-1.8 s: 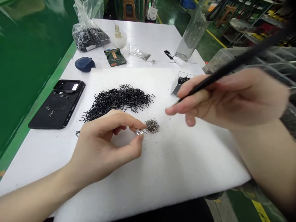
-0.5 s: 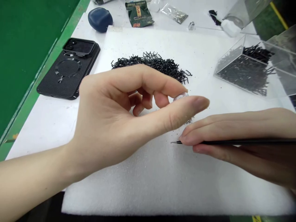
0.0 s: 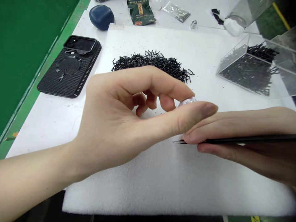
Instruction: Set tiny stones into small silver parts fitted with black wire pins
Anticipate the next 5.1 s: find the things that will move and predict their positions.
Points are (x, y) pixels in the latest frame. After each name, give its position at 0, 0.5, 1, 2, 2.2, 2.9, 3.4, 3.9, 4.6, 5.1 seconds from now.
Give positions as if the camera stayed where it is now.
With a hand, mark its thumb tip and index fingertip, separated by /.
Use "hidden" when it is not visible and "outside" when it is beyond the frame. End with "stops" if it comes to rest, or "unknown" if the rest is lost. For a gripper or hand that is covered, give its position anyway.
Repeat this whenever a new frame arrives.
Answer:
black tweezers: (240, 140) (240, 140) (235, 138) (232, 137) (232, 138) (233, 135) (234, 138) (236, 138) (233, 137) (233, 131)
small silver metal block: (187, 102) (188, 100) (189, 102) (189, 104) (190, 102) (189, 103) (189, 103) (189, 104) (190, 108) (189, 107)
left hand: (203, 100)/(193, 103) (238, 91)/(212, 87) (216, 113)/(201, 112) unknown
right hand: (194, 142)/(181, 144) (191, 141)/(182, 147) (188, 144)/(179, 144) (186, 143)/(177, 146) (187, 137)/(178, 145) (186, 146)/(178, 143) (186, 144)/(178, 144) (184, 145)/(175, 146) (183, 143)/(176, 143) (185, 141)/(178, 141)

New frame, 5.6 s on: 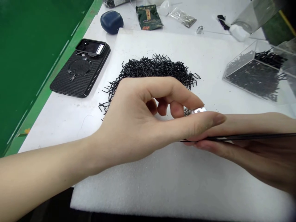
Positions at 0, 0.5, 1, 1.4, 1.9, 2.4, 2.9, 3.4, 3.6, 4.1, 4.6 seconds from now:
black tweezers: (240, 137) outside outside (263, 151) (256, 147) (256, 144) (261, 136) (261, 140) (263, 136) (261, 146) (259, 144)
small silver metal block: (199, 110) (196, 121) (186, 150) stops
left hand: (248, 133)/(204, 119) (215, 139)/(205, 130) (191, 148)/(181, 153) (188, 147)/(177, 152) (188, 146)/(175, 154) (187, 148)/(176, 153) (185, 148)/(176, 153) (185, 148)/(174, 153) (185, 148)/(175, 152) stops
right hand: (192, 143)/(187, 144) (219, 122)/(219, 123) (214, 156)/(214, 158) (202, 157)/(199, 158) (204, 154)/(205, 158) (207, 156)/(210, 159) (207, 154)/(205, 150) (201, 149)/(203, 153) (206, 152)/(205, 152) (204, 159)/(208, 163) (204, 155)/(208, 160)

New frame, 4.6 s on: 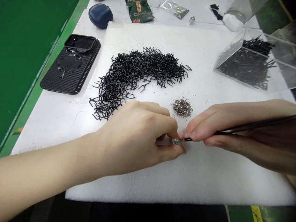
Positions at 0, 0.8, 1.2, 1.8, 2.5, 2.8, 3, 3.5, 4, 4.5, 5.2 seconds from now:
black tweezers: (240, 128) (239, 130) (238, 131) (238, 130) (256, 100) (254, 101) (254, 101) (254, 98) (251, 101) (256, 101) (241, 123)
right hand: (193, 144)/(194, 148) (189, 146)/(194, 150) (190, 145)/(191, 151) (191, 146)/(193, 150) (197, 116)/(196, 115) (196, 117)/(194, 113) (195, 117)/(193, 115) (196, 116)/(193, 114) (197, 116)/(195, 112) (203, 121)/(202, 120) (195, 141)/(197, 141)

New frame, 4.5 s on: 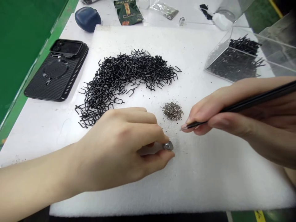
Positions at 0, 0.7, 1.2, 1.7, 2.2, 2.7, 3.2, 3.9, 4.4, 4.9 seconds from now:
black tweezers: hidden (226, 130) (223, 131) (226, 132) (240, 105) (241, 110) (239, 109) (240, 108) hidden (230, 141)
right hand: (192, 127)/(191, 125) (185, 148)/(186, 148) (184, 147)/(183, 147) (183, 150)/(185, 152) (187, 120)/(185, 124) (189, 123)/(181, 123) (188, 121)/(182, 123) (188, 118)/(182, 119) (187, 151)/(188, 152) (188, 154)/(186, 157)

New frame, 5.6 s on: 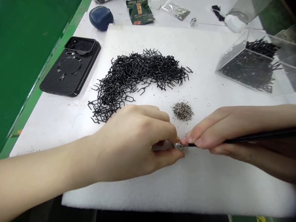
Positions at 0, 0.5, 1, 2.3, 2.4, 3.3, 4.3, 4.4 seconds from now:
black tweezers: (243, 139) (277, 129) (290, 132) hidden hidden hidden hidden hidden
small silver metal block: (179, 146) (178, 145) (176, 143) (178, 141) (176, 135) (178, 98) (187, 95) (186, 95)
black wire pin: hidden hidden hidden hidden hidden (216, 86) (213, 93) (212, 95)
left hand: (175, 143)/(169, 152) (174, 144)/(169, 152) (172, 145)/(167, 146) (174, 150)/(180, 147) (174, 147)/(180, 141) (210, 127)/(183, 92) (222, 107)/(194, 89) (217, 112)/(193, 87)
right hand: (197, 150)/(193, 153) (216, 137)/(215, 135) (282, 111)/(251, 114) (203, 36)/(201, 50) (230, 32)/(221, 59) unknown

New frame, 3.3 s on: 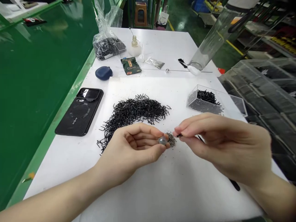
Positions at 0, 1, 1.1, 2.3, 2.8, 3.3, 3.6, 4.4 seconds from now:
small silver metal block: (162, 141) (166, 141) (166, 141) (166, 146) (167, 146) (166, 146) (166, 145) hidden
black wire pin: (179, 135) (178, 140) (179, 140) (176, 146) (176, 146) (178, 144) (178, 143) (188, 128)
left hand: (180, 160)/(164, 138) (182, 149)/(169, 137) (181, 152)/(168, 136) (184, 163)/(166, 143) (183, 163)/(168, 144) (182, 162)/(167, 140) (186, 163)/(170, 139) (170, 169)/(170, 175)
right hand: (179, 136)/(182, 143) (173, 142)/(185, 135) (173, 142)/(184, 137) (174, 144)/(179, 149) (175, 143)/(177, 151) (174, 143)/(179, 148) (173, 142)/(180, 146) (179, 130)/(195, 122)

